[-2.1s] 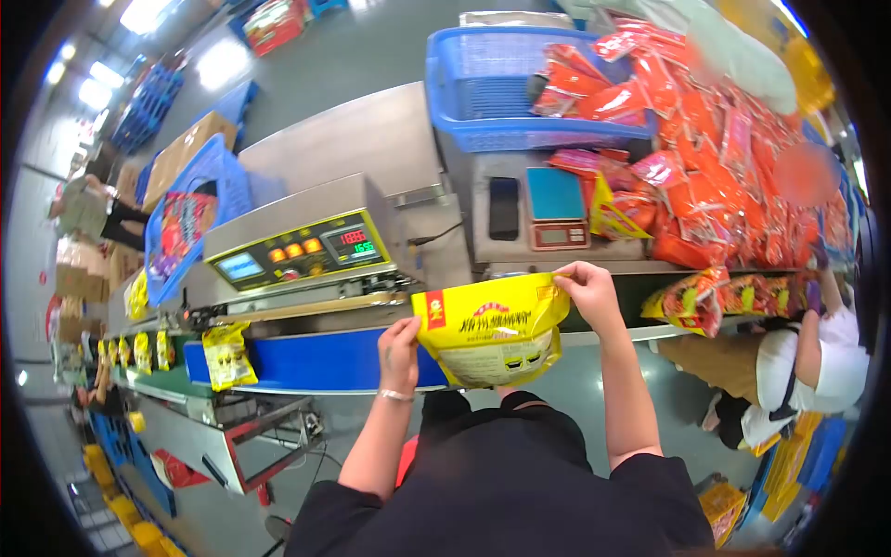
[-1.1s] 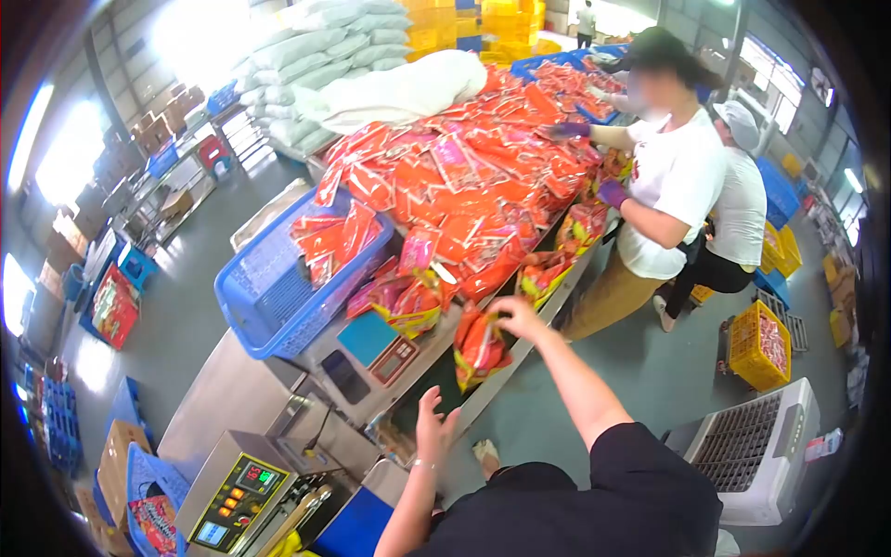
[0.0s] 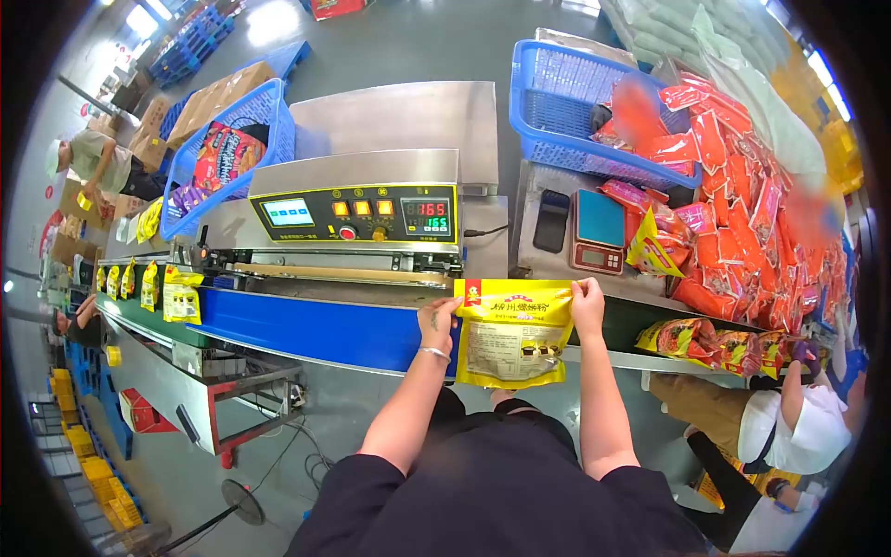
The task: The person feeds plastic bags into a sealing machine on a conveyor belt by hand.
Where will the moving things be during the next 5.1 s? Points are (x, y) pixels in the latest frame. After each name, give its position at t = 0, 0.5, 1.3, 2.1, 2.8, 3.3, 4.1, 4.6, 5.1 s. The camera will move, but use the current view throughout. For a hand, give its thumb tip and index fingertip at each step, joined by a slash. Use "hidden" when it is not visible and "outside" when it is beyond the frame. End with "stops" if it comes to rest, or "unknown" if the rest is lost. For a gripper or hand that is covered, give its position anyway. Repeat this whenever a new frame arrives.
yellow noodle bag: (512, 331) (416, 321) (150, 268) stops
yellow noodle bag: (678, 340) (678, 340) (605, 343) (474, 323) (192, 256) stops
yellow noodle bag: (734, 351) (734, 351) (734, 351) (734, 351) (669, 334) (673, 327) (688, 335) (618, 326) (511, 316)
left hand: (459, 300)/(455, 301) (356, 300)/(356, 296) (573, 344)/(574, 339) (420, 297)/(418, 296) (605, 350)/(608, 329) (578, 334)/(583, 328) (550, 341)/(557, 337) (487, 336)/(485, 338) (445, 299)/(445, 299)
right hand: (572, 282)/(575, 286) (490, 278)/(495, 277) (671, 352)/(677, 347) (532, 285)/(542, 290) (692, 352)/(692, 330) (639, 344)/(632, 327) (654, 345)/(655, 336) (598, 366)/(587, 348) (558, 283)/(565, 283)

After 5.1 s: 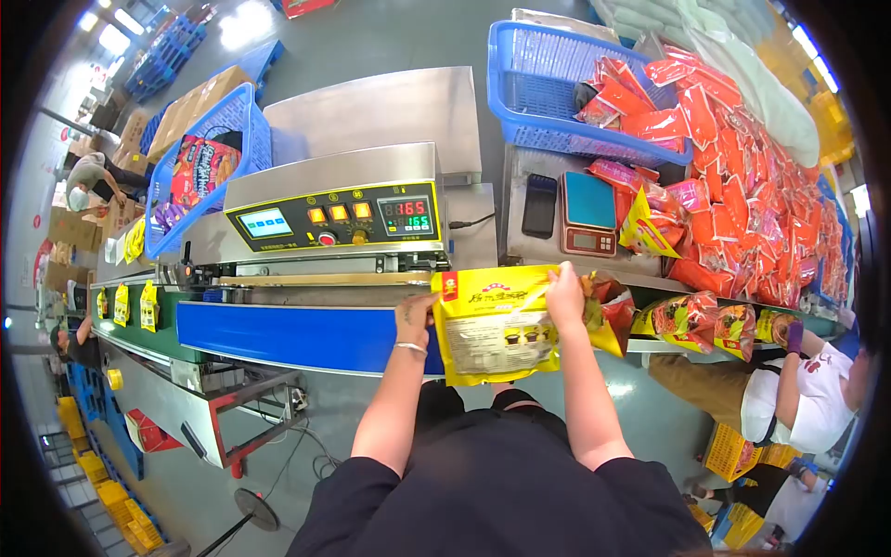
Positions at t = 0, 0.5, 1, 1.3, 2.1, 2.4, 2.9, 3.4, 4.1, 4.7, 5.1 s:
yellow noodle bag: (498, 324) (396, 320) (165, 309) stops
yellow noodle bag: (608, 313) (608, 313) (637, 322) (516, 322) (164, 314) stops
yellow noodle bag: (682, 319) (682, 319) (682, 319) (682, 319) (619, 305) (657, 317) (493, 315) (241, 323) stops
yellow noodle bag: (735, 330) (735, 330) (735, 330) (735, 330) (735, 330) (735, 330) (735, 330) (735, 330) (521, 323) (408, 325) (160, 319)
yellow noodle bag: (773, 327) (773, 327) (773, 327) (773, 327) (773, 327) (773, 327) (773, 327) (773, 327) (773, 327) (773, 327) (689, 320)
left hand: (434, 296)/(434, 296) (337, 294)/(331, 291) (536, 342)/(536, 339) (447, 298)/(449, 298) (543, 325)/(533, 306) (540, 336)/(548, 333) (422, 295)/(422, 295) (521, 321)/(513, 305) (450, 296)/(450, 296) (362, 290)/(361, 286) (619, 324)/(616, 315)
right hand: (550, 272)/(557, 271) (509, 277)/(502, 261) (642, 322)/(645, 319) (567, 278)/(575, 281) (645, 297)/(640, 283) (647, 311)/(652, 308) (533, 271)/(542, 274) (644, 321)/(637, 298) (572, 277)/(578, 281) (578, 280)/(576, 265) (675, 320)/(676, 313)

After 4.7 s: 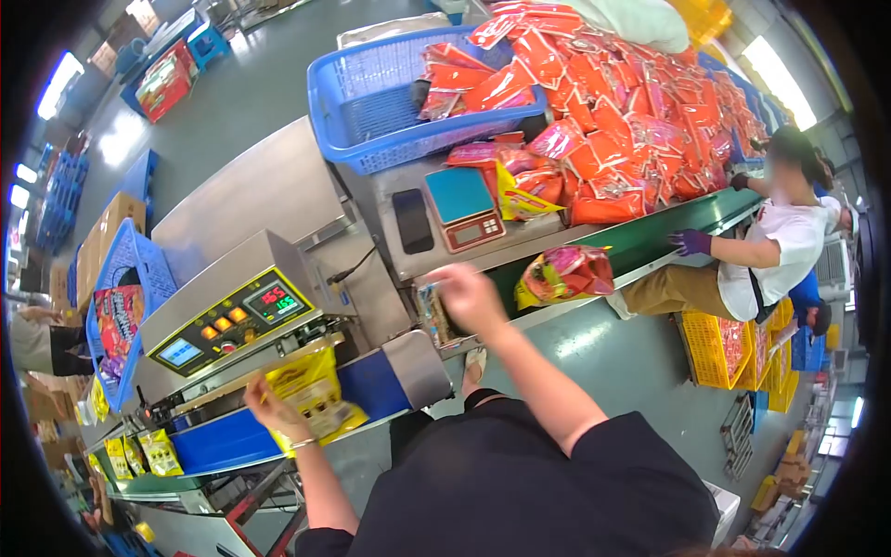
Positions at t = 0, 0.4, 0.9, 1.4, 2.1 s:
yellow noodle bag: (313, 397) (137, 468) stops
yellow noodle bag: (564, 276) (552, 288) (408, 379) (384, 362) (256, 426)
left hand: (273, 379)/(272, 374) (519, 306)/(512, 298) (368, 390)/(366, 384) (337, 353)/(337, 355) (296, 391)/(292, 383)
right hand: (448, 289)/(440, 277) (578, 275)/(576, 268) (452, 323)/(452, 320) (423, 293)/(435, 292) (541, 211)/(550, 209)

